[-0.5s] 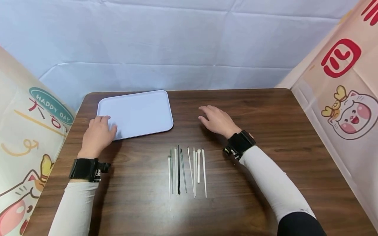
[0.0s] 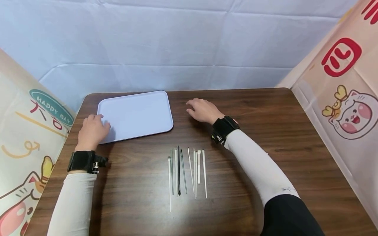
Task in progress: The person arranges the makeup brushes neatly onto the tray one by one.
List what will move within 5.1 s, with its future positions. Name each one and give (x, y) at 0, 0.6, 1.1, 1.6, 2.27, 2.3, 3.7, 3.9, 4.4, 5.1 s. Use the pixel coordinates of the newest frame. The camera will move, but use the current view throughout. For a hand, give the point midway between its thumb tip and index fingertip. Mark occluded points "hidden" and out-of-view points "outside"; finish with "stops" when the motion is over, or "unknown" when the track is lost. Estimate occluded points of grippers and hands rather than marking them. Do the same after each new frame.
light blue rectangular tray: (135, 117) (135, 117) (135, 116) (139, 116) (154, 115) (155, 115) (182, 114) stops
left hand: (109, 120) (101, 122) (100, 123) (105, 124) (120, 120) (121, 120) (149, 115) stops
right hand: (191, 107) (176, 111) (175, 112) (180, 113) (195, 114) (196, 115) (222, 116) (223, 117) (223, 116) (223, 134)

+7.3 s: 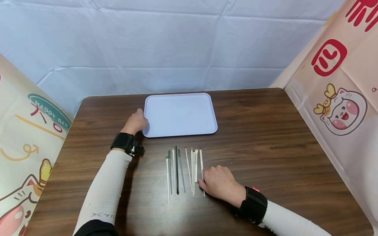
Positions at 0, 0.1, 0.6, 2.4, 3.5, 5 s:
long thin white makeup brush: (203, 172) (202, 172) (203, 172) (205, 137) (206, 117) (207, 113)
right hand: (208, 180) (208, 180) (210, 180) (214, 144) (213, 123) (214, 119)

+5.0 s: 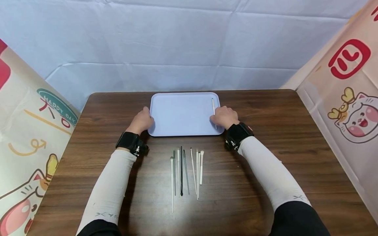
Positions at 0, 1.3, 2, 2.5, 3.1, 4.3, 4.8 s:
right hand: (221, 119) (222, 121) (222, 128) (221, 137) (216, 153) (212, 166) (212, 167)

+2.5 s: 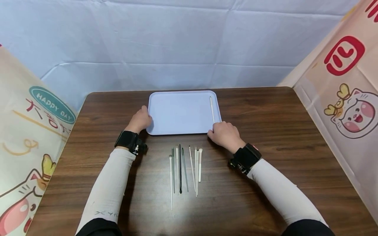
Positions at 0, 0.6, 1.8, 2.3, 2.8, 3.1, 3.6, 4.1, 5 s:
short thick white makeup brush: (200, 165) (200, 165) (201, 166) (203, 167) (206, 160) (206, 155) (206, 146) (205, 132) (206, 117)
right hand: (219, 134) (215, 149) (210, 163) (210, 164) (212, 157) (212, 152) (212, 143) (211, 130) (211, 113)

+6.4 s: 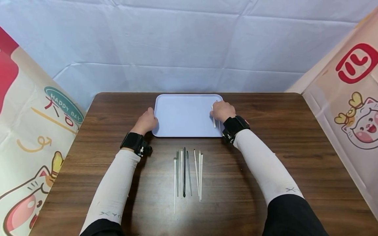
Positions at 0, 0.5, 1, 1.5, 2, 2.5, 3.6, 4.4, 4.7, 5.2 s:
right hand: (219, 114) (219, 114) (220, 114) (221, 114) (221, 121) (219, 130) (215, 148) (210, 167) (210, 170) (211, 171)

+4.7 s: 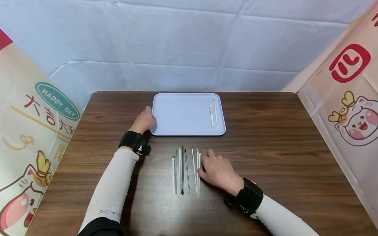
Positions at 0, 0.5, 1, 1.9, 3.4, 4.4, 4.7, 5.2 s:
long white makeup brush with dark tip: (200, 174) (200, 174) (204, 172) (207, 159) (205, 129) (205, 116) stops
right hand: (207, 168) (207, 168) (210, 169) (214, 157) (211, 126) (210, 113) stops

